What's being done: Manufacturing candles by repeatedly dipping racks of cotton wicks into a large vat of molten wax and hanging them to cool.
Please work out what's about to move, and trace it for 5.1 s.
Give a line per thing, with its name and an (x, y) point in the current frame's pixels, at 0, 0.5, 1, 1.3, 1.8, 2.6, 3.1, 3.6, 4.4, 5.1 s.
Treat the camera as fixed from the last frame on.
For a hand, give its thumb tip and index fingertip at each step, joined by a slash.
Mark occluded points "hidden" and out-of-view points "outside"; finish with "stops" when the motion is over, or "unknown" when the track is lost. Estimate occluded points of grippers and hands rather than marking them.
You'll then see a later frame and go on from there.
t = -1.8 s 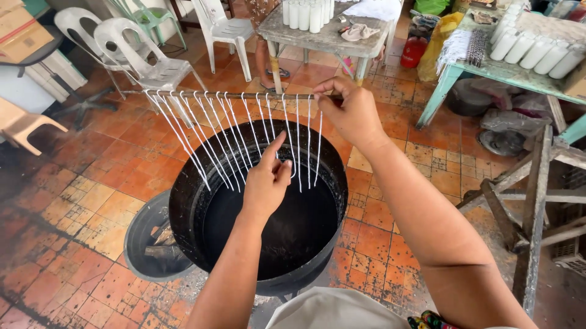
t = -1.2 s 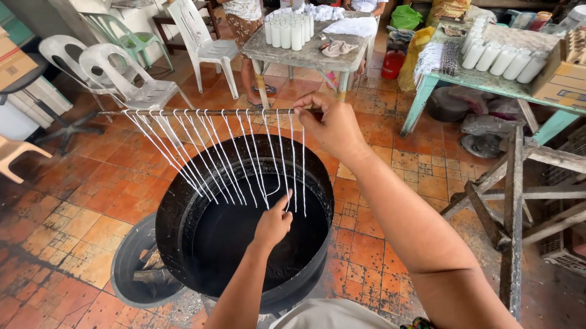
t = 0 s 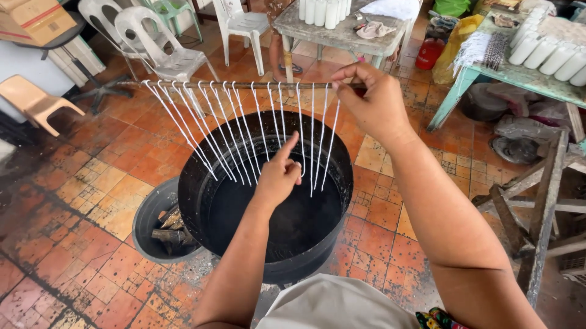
wooden rod with white cotton wicks: (240, 85) (252, 75) (270, 87) (275, 96) (260, 97) (239, 91) (230, 89) (242, 74) (255, 50) (255, 49)
left hand: (297, 167)/(297, 133) (298, 212)/(304, 197) (288, 83)/(291, 79) (290, 93)/(288, 98) (269, 96)/(269, 98) (235, 90)/(233, 79) (139, 91)/(138, 80) (141, 126)/(146, 124) (228, 186)/(231, 186) (306, 172)/(302, 133)
right hand: (337, 92)/(332, 80) (345, 83)/(339, 73) (349, 93)/(344, 84) (345, 95)/(342, 87) (342, 100)/(336, 94) (343, 78)/(341, 78) (348, 78)/(348, 76) (361, 70)/(360, 70) (386, 44)/(388, 42) (384, 44)/(383, 48)

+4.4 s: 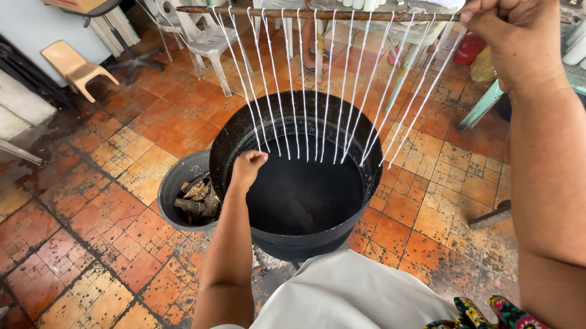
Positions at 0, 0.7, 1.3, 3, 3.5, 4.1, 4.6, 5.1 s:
wooden rod with white cotton wicks: (320, 15) (320, 14) (322, 10) (533, 144) outside outside outside outside
left hand: (265, 156)/(267, 157) (354, 145)/(353, 105) (340, 181)/(340, 158) (344, 88)/(356, 59) outside outside outside outside
right hand: (461, 15)/(465, 11) (457, 16)/(456, 20) (448, 11)/(447, 14) outside unknown

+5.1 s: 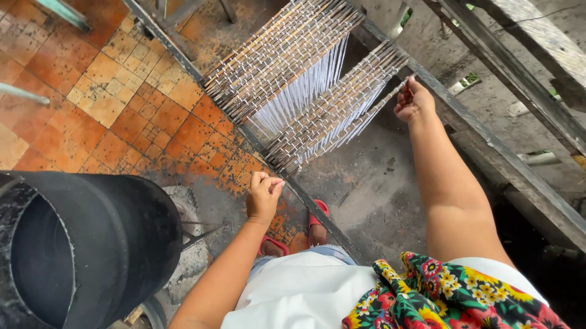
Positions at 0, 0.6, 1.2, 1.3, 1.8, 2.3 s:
wooden rod with white cotton wicks: (348, 133) (345, 124) (346, 123) (346, 121) (353, 117) hidden
left hand: (283, 184)/(279, 183) (282, 179)/(278, 178) (282, 177)/(276, 179) (282, 177)/(276, 179) (247, 197)/(248, 201) (148, 290)/(155, 285)
right hand: (411, 78)/(406, 80) (404, 72)/(400, 81) (401, 70)/(399, 78) (403, 69)/(400, 77) (425, 125)/(427, 123) (229, 221)/(229, 218)

